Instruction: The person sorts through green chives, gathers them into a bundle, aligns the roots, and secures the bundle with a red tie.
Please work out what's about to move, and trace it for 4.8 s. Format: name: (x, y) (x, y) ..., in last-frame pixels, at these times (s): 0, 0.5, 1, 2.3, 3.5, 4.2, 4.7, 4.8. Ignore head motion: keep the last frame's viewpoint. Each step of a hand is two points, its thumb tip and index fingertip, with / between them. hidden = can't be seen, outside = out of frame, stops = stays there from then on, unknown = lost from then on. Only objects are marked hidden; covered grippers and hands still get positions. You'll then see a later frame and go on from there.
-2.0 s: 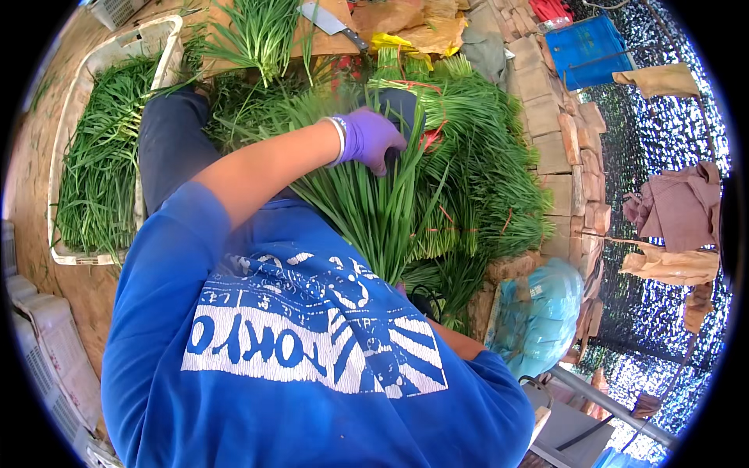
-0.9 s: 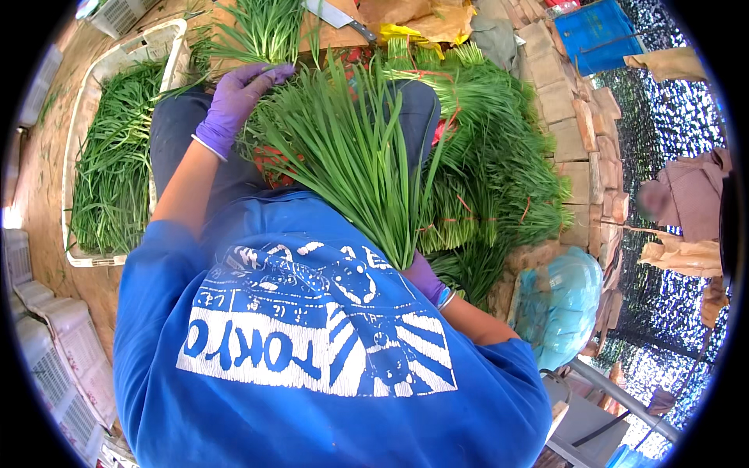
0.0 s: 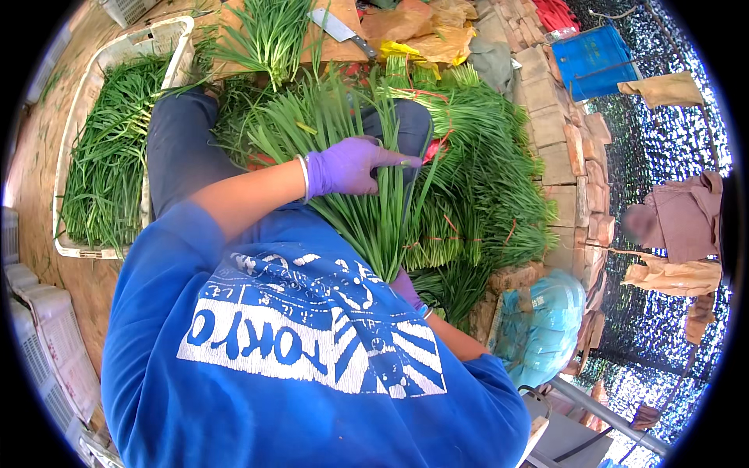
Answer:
large bunch of green chives: (365, 205) (356, 185) (361, 199) (361, 203) (354, 189) (353, 184) (351, 184) (364, 186)
left hand: (374, 188)/(418, 166) (306, 90)/(316, 69) (376, 185)/(408, 182) (372, 209)/(371, 193) (328, 106)/(331, 96) (331, 97)/(334, 100) (215, 58)/(232, 45) (214, 65)/(232, 52)
right hand: (367, 283)/(381, 261) (369, 283)/(377, 260) (367, 282)/(378, 258) (367, 281)/(376, 260) (366, 282)/(374, 257) (365, 281)/(374, 254) (405, 289)/(399, 280) (416, 279)/(408, 270)

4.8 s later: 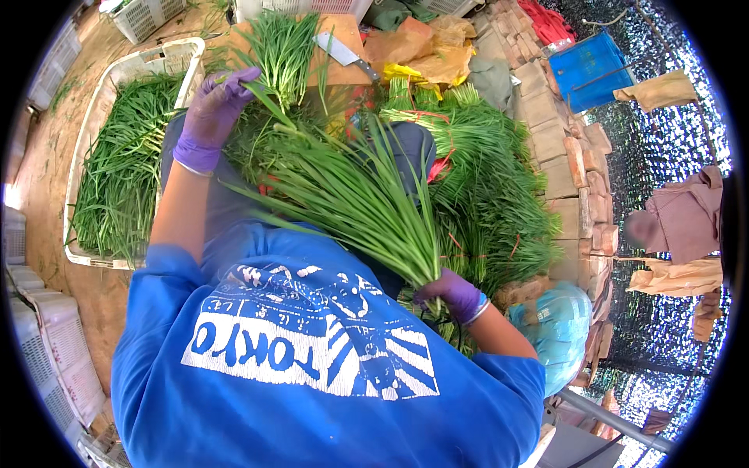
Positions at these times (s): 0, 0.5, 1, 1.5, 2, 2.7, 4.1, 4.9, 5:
large bunch of green chives: (369, 205) (345, 133) (370, 149) (361, 149) (383, 138) (373, 98) (321, 103) (335, 105) (334, 104)
left hand: (226, 88)/(242, 76) (321, 247)/(340, 239) (293, 192)/(302, 191) (265, 225)/(266, 226) (238, 213)/(235, 210) (333, 211)/(323, 237) (326, 190)/(335, 182) (296, 166)/(296, 145) (304, 166)/(303, 149)
right hand: (420, 294)/(413, 285) (357, 185)/(334, 174) (380, 212)/(349, 182) (371, 214)/(340, 186) (384, 221)/(355, 182) (333, 205)/(320, 178) (315, 195)/(316, 174) (322, 197)/(319, 177) (321, 197)/(319, 177)

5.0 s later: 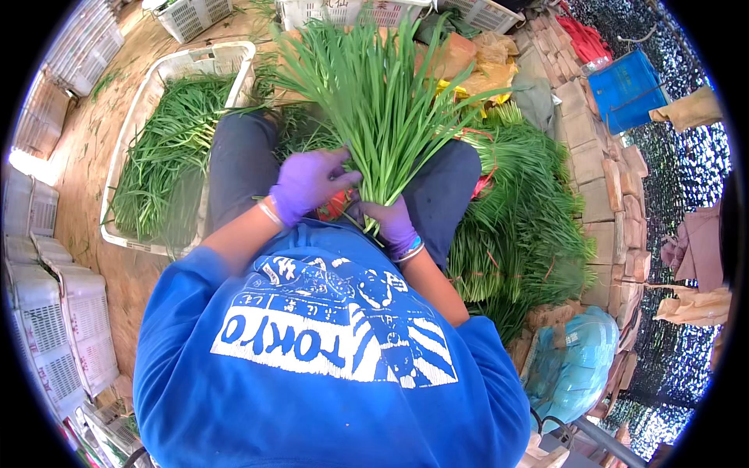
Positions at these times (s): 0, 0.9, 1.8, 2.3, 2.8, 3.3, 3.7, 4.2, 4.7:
large bunch of green chives: (380, 117) (382, 134) (328, 130) (310, 115) (306, 127) stops
left hand: (349, 175)/(349, 158) (348, 194)/(337, 191) (323, 127)/(341, 111) (235, 67)/(249, 39) (249, 53)/(266, 23) (237, 61)/(236, 54) (228, 57)/(228, 50) (233, 39)/(243, 44) (208, 37)/(254, 22)
right hand: (363, 206)/(362, 187) (373, 201)/(365, 186) (344, 218)/(344, 195) (341, 211)/(344, 188) (348, 214)/(348, 191) stops

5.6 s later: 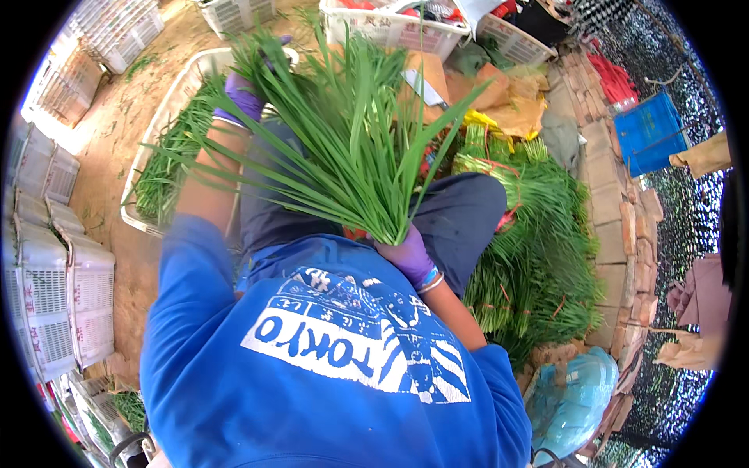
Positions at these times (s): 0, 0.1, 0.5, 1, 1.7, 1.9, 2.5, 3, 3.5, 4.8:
large bunch of green chives: (351, 158) (351, 159) (509, 130) (616, 87) (395, 87) (387, 81) (380, 94) (375, 83) (399, 22) (369, 71)
small bunch of green chives: hidden hidden (366, 89) (366, 89) (356, 74) (351, 81) hidden hidden hidden hidden
left hand: (276, 59)/(281, 44) (277, 73)/(282, 60) (208, 68)/(220, 60) (361, 193)/(355, 166) (380, 126)/(351, 97) (379, 122)/(356, 104) (353, 108)/(325, 116) (368, 92)/(360, 103) (372, 11)/(379, 16) (367, 93)/(353, 98)
right hand: (375, 238)/(375, 217) (376, 242)/(374, 220) (495, 206)/(500, 184) (577, 124)/(581, 91) (394, 139)/(409, 131) (385, 134)/(405, 129) (400, 108)/(409, 119) (375, 95)/(360, 106) (387, 9)/(380, 13) (362, 101)/(383, 96)

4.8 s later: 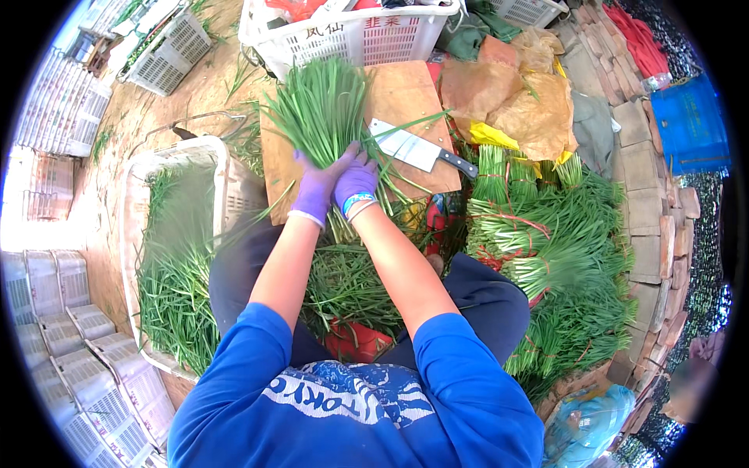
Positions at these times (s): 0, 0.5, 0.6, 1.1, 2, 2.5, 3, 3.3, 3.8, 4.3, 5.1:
large bunch of green chives: (328, 129) (333, 137) (329, 129) (312, 149) (318, 177) (318, 177) (318, 177) (318, 177) (318, 177) (318, 177) (314, 143)
single chive stalk: hidden hidden hidden hidden (312, 303) (395, 200) hidden hidden hidden hidden hidden
left hand: (337, 151)/(324, 150) (355, 159)/(298, 154) (355, 156)/(298, 155) (337, 167)/(279, 136) (283, 320)/(283, 296) (278, 278)/(279, 250) (263, 229)/(261, 222) (260, 219)/(256, 212) (197, 203)/(203, 198) (376, 227)/(378, 211) (348, 228)/(347, 223)
right hand: (334, 165)/(360, 144) (376, 163)/(397, 156) (353, 162)/(381, 154) (385, 180)/(401, 172) (357, 335)/(348, 285) (457, 230)/(419, 167) (361, 183)/(334, 171) (398, 221)/(399, 181) (435, 220)/(437, 201) (376, 179)/(366, 182) (326, 178)/(360, 169)

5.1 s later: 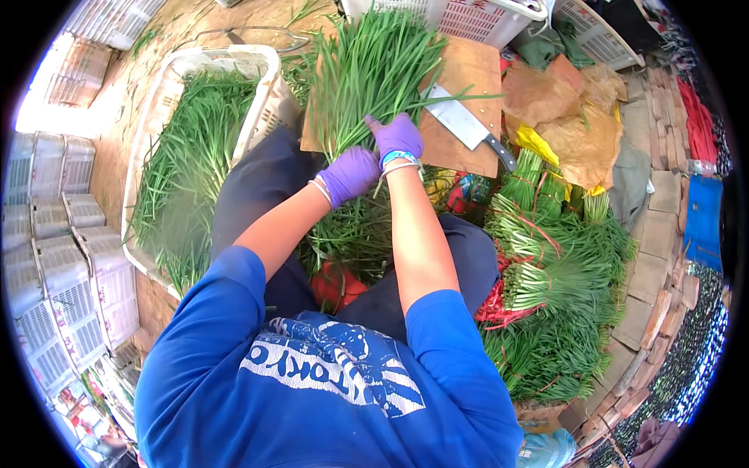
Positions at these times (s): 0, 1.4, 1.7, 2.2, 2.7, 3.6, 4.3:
large bunch of green chives: (369, 82) (348, 116) stops
white plastic crate of chives: (199, 158) (199, 158) (199, 158) (199, 158) (199, 158) (177, 156) (194, 179)
left hand: (373, 176)/(374, 170) (371, 295)/(369, 290) (379, 309)/(382, 297) (340, 338)/(339, 326) (169, 271)/(171, 262) (172, 265)/(171, 263) (199, 275)/(201, 273)
right hand: (368, 121)/(403, 124) (416, 119)/(428, 113) (448, 144)/(473, 123) (603, 345)/(627, 319) (563, 388)/(578, 369) (527, 388)/(547, 368) (552, 431)/(576, 386)

